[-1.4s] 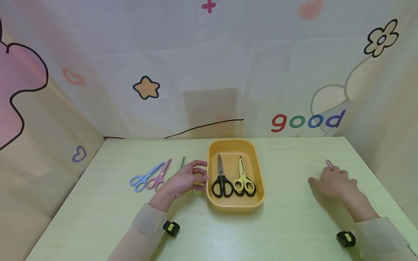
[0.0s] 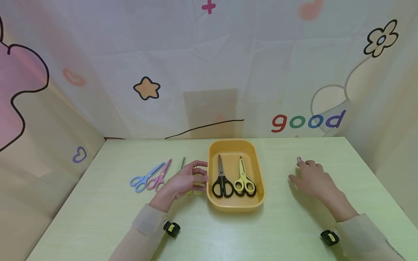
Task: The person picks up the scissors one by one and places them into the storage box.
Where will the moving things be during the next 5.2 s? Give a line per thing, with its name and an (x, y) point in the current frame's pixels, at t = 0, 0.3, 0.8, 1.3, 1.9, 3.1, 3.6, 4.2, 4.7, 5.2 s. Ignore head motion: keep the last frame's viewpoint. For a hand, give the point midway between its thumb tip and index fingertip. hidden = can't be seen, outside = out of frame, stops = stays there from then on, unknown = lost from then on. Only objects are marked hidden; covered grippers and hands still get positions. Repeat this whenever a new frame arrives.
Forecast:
pink scissors: (302, 165) (304, 168) (305, 171) (306, 171) (305, 169) (277, 158) (262, 159) (247, 163) (242, 170) (243, 172)
right hand: (291, 168) (291, 169) (292, 172) (294, 178) (291, 177) (268, 171) (254, 175) (239, 179) (236, 184) (236, 184)

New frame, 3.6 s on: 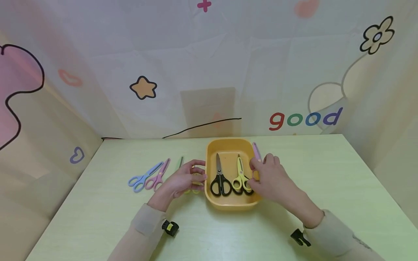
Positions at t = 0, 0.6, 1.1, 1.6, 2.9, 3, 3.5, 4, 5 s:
pink scissors: (259, 157) (244, 161) (240, 168) (241, 170) (243, 170) (243, 171) (245, 173) stops
right hand: (252, 173) (237, 177) (234, 182) (234, 183) (236, 181) (236, 181) (236, 175) (250, 154) (254, 163)

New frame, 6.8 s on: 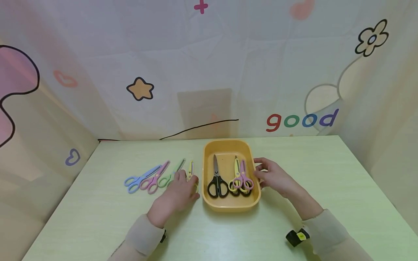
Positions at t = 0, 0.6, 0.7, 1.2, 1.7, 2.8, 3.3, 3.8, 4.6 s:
yellow scissors: (190, 176) (190, 175) (189, 174) (184, 168) (187, 160) (215, 157) (221, 164) (220, 170) (219, 172)
left hand: (201, 184) (200, 186) (200, 185) (198, 175) (200, 170) (224, 168) (228, 174) (227, 178) (228, 179)

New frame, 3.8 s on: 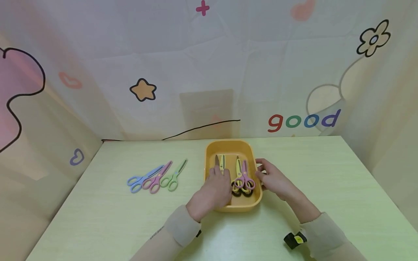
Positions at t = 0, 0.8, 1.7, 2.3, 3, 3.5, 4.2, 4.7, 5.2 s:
green scissors: (174, 177) (174, 177) (174, 177) (174, 177) (174, 177) (179, 171) (181, 170) stops
left hand: (228, 178) (229, 179) (227, 172) (211, 166) (195, 174) (184, 179) (185, 183) (187, 182) (189, 179)

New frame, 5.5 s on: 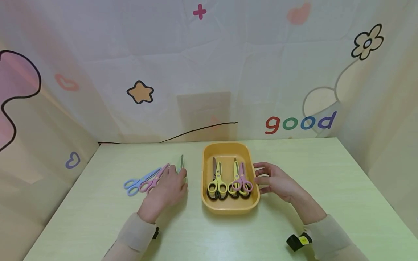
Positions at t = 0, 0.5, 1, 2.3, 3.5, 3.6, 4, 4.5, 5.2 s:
green scissors: (181, 168) (186, 163) (196, 160) (219, 168) (216, 172) (215, 171) (212, 171) (213, 174) (215, 179)
left hand: (189, 177) (195, 172) (206, 170) (227, 177) (227, 183) (227, 181) (227, 179) (223, 173) (196, 168)

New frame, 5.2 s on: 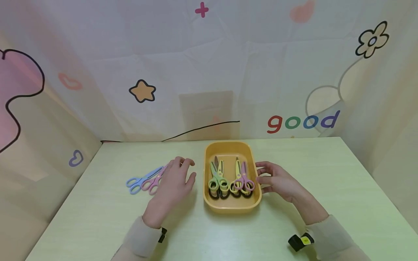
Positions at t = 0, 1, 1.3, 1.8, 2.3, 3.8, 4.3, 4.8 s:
pink scissors: (156, 180) (162, 174) (163, 174) (171, 174) (175, 174) (176, 172) (181, 165) (189, 160)
left hand: (197, 167) (170, 179) (169, 182) (177, 182) (186, 182) (183, 181) (190, 175) (200, 171)

